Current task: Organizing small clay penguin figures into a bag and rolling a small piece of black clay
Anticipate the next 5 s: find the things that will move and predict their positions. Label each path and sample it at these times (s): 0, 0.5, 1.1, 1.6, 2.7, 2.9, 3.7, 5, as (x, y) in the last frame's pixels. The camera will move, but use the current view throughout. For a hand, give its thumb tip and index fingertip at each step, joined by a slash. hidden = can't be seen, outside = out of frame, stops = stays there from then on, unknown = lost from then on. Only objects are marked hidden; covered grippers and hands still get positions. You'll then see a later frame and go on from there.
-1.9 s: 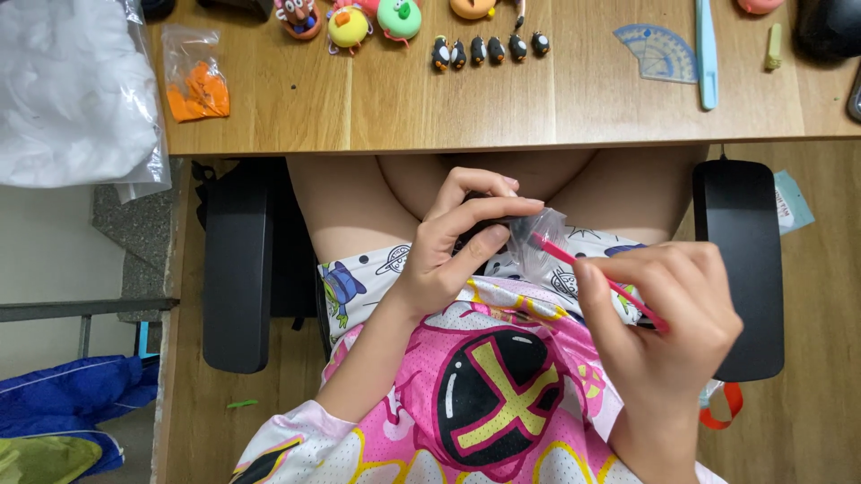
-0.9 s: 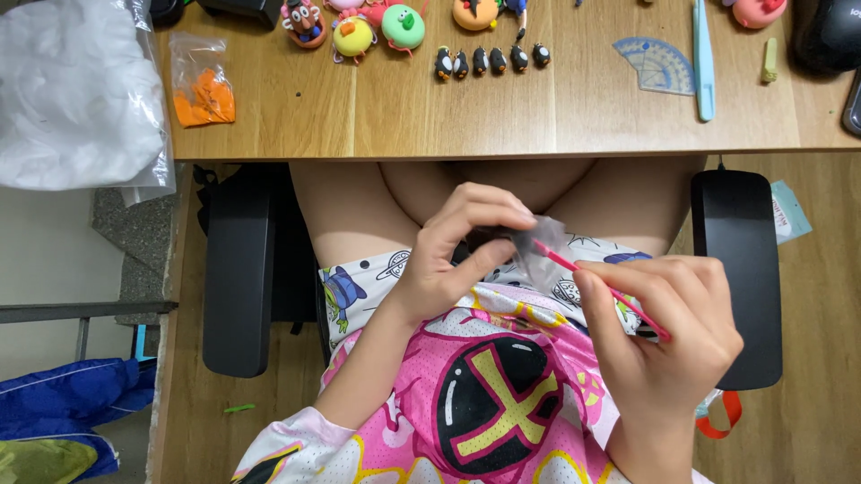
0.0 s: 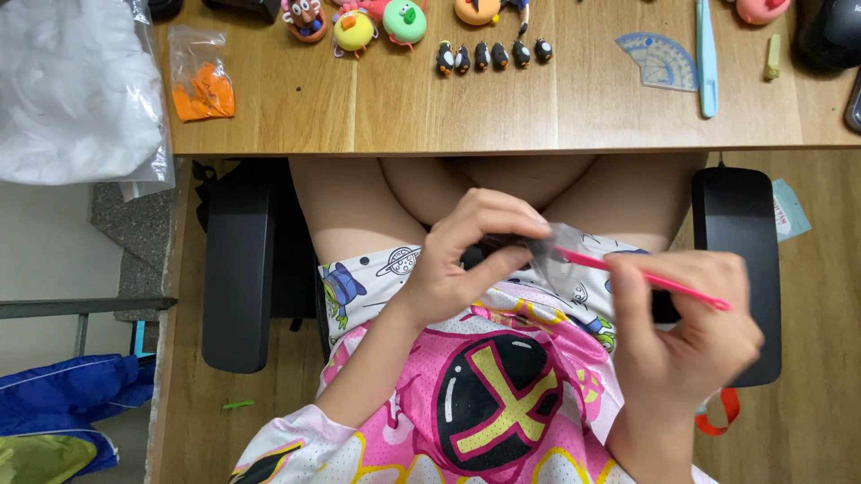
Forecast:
clear plastic bag of black clay: (522, 250) (523, 238) (525, 237) (521, 235) (529, 256) (521, 250) (534, 249) (540, 264)
pink plastic clay knife: (640, 278) (687, 298) (665, 287) (665, 288) (621, 285) (625, 285) (678, 246) (614, 246)
small piece of black clay: hidden hidden hidden hidden hidden hidden (617, 252) (546, 257)
left hand: (526, 248)/(539, 230) (527, 244)/(542, 224) (526, 241)/(541, 222) (516, 235)/(527, 216) (537, 258)/(549, 231) (534, 252)/(540, 230) (528, 242)/(539, 224) (551, 285)/(570, 230)
right hand: (637, 250)/(629, 274) (668, 274)/(651, 282) (649, 263)/(636, 274) (660, 272)/(647, 275) (599, 259)/(598, 266) (605, 262)/(600, 270) (698, 237)/(673, 249) (620, 234)/(612, 254)

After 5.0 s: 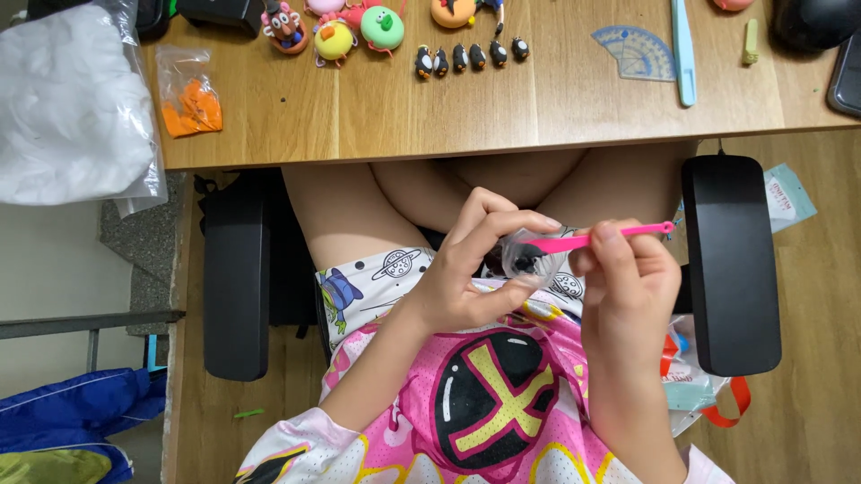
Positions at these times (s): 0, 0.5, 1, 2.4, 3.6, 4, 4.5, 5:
clear plastic bag of black clay: (519, 259) (517, 250) (524, 249) (640, 68) (606, 70) stops
pink plastic clay knife: (595, 238) (617, 235) (622, 238) (751, 200) (718, 227) (684, 215) (689, 214) (677, 212)
small piece of black clay: (529, 253) (562, 248) (556, 246) (709, 124) hidden (551, 162) (562, 173) (552, 166)
left hand: (531, 280)/(547, 225) (540, 280)/(544, 210) (542, 269)/(549, 207) (636, 76)/(665, 7) (521, 198)/(517, 167) (521, 148)/(531, 130) (548, 177)/(536, 138) (538, 171)/(533, 132)
right hand: (600, 227)/(593, 246) (633, 223)/(611, 234) (637, 228)/(619, 240) (744, 216)/(765, 196) (704, 236)/(714, 222) (682, 230)/(694, 212) (686, 228)/(698, 210) (677, 229)/(688, 208)

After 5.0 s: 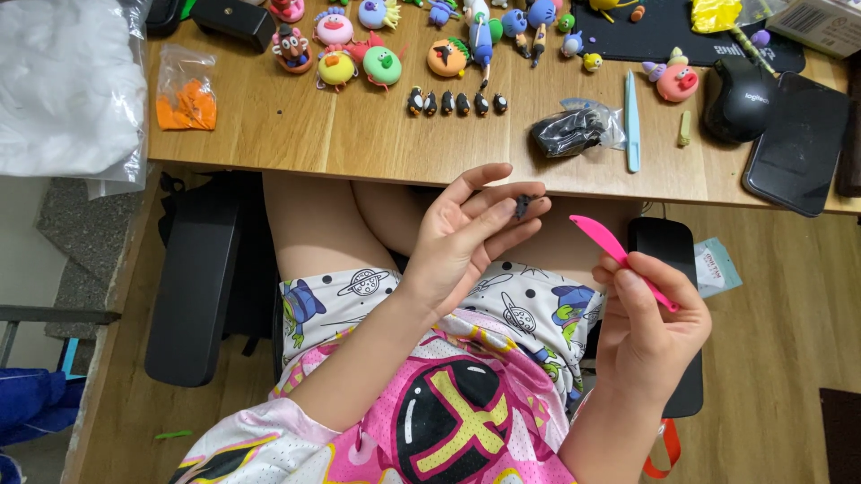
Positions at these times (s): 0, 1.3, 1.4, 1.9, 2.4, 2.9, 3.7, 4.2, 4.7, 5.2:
pink plastic clay knife: (623, 259) (600, 262) (600, 261) (598, 261) (598, 261) (606, 264) (581, 260) (587, 276) (563, 260) (587, 275)
small piece of black clay: (522, 206) hidden hidden (487, 219) (510, 201) (510, 210) (531, 220) (532, 220) (531, 220) (542, 226)
left hand: (510, 208)/(509, 174) (502, 204)/(495, 177) (510, 209)/(495, 174) (488, 190)/(502, 180) (506, 205)/(504, 165) (515, 221)/(495, 173) (525, 233)/(502, 188) (527, 234)/(503, 199) (523, 235)/(499, 201) (526, 234)/(510, 209)
right hand: (622, 273)/(632, 257) (598, 280)/(609, 261) (598, 280)/(609, 261) (597, 280)/(605, 262) (598, 280)/(606, 264) (604, 277)/(610, 262) (581, 273)/(588, 253) (588, 283)/(595, 279) (567, 276)/(567, 255) (578, 286)/(581, 262)

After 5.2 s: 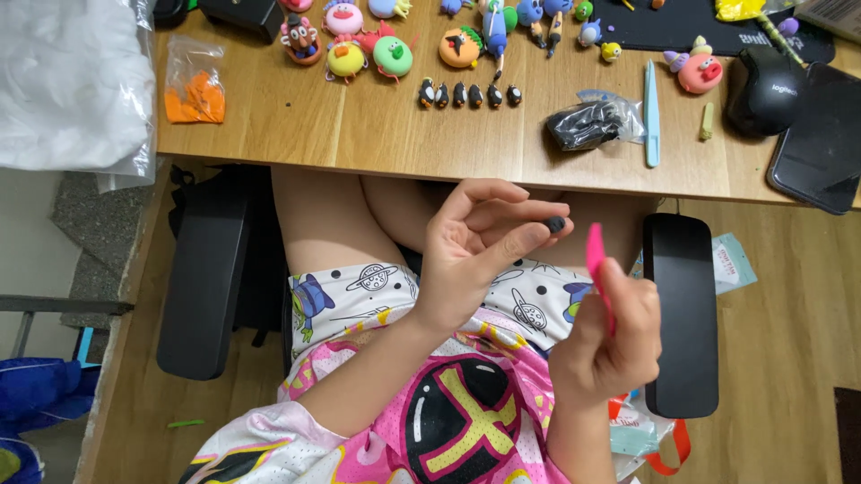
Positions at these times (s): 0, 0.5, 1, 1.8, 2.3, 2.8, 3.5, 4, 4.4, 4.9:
pink plastic clay knife: (600, 276) (607, 262) (583, 240) (585, 251) (584, 254) (599, 266) (572, 255) (564, 255) (559, 257) (595, 266)
small piece of black clay: (554, 225) (573, 235) (565, 225) (557, 218) (549, 210) (544, 204) (537, 203) (547, 210) stops
left hand: (538, 232)/(521, 206) (558, 242)/(540, 214) (550, 234)/(535, 208) (545, 227)/(527, 206) (536, 222)/(518, 203) (528, 216)/(508, 200) (526, 215)/(505, 201) (529, 219)/(513, 205) (528, 219)/(513, 206) (536, 221)/(520, 208)
right hand: (590, 286)/(594, 262) (598, 291)/(605, 259) (586, 277)/(587, 246) (586, 277)/(588, 258) (583, 281)/(581, 257) (585, 290)/(606, 261) (577, 278)/(578, 245) (577, 274)/(573, 234) (575, 281)/(566, 257) (593, 292)/(617, 264)

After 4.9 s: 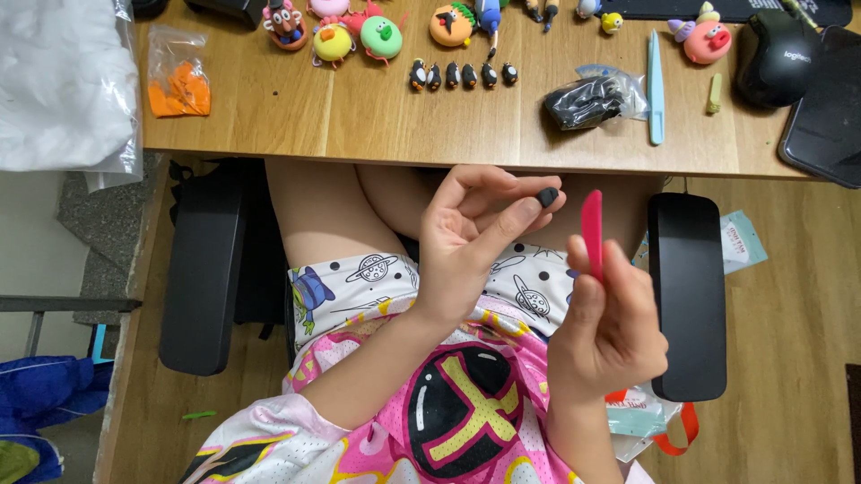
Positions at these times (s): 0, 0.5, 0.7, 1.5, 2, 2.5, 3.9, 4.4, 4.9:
pink plastic clay knife: (595, 251) (578, 236) (588, 233) (572, 238) (573, 241) (601, 247) (575, 234) (602, 246) (575, 240)
small piece of black clay: (546, 196) (555, 202) (558, 205) (529, 187) (542, 193) (543, 194) (544, 197) (553, 203) (559, 202)
left hand: (532, 207)/(514, 193) (550, 223)/(526, 198) (548, 219)/(527, 200) (521, 201)/(497, 190) (531, 206)/(509, 193) (531, 205)/(509, 194) (534, 210)/(513, 194) (541, 215)/(521, 200) (540, 215)/(519, 203)
right hand: (593, 278)/(617, 249) (577, 246)/(585, 247) (585, 248)/(595, 247) (574, 247)/(584, 248) (581, 254)/(589, 255) (606, 257)/(613, 254) (588, 243)/(582, 245) (607, 261)/(611, 247) (582, 256)/(590, 241)

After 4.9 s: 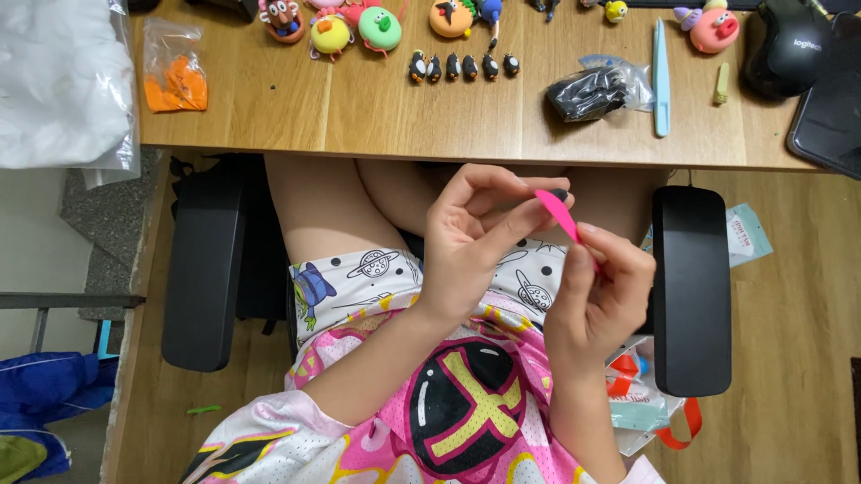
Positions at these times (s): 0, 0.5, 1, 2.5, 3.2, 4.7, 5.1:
pink plastic clay knife: (574, 234) (570, 230) (579, 230) (582, 225) (633, 227) (681, 104) (681, 104)
small piece of black clay: (558, 195) (539, 183) (534, 182) (552, 192) (535, 188) (584, 207) (536, 200)
left hand: (539, 209)/(518, 196) (525, 197)/(505, 186) (514, 193)/(500, 186) (521, 197)/(520, 188) (526, 199)/(501, 183) (505, 219)/(500, 165) (509, 232)/(522, 177)
right hand: (582, 250)/(591, 235) (578, 244)/(585, 231) (586, 243)/(593, 231) (593, 242)/(599, 227) (640, 241)/(639, 225) (586, 209)/(588, 196) (553, 205)/(557, 195)

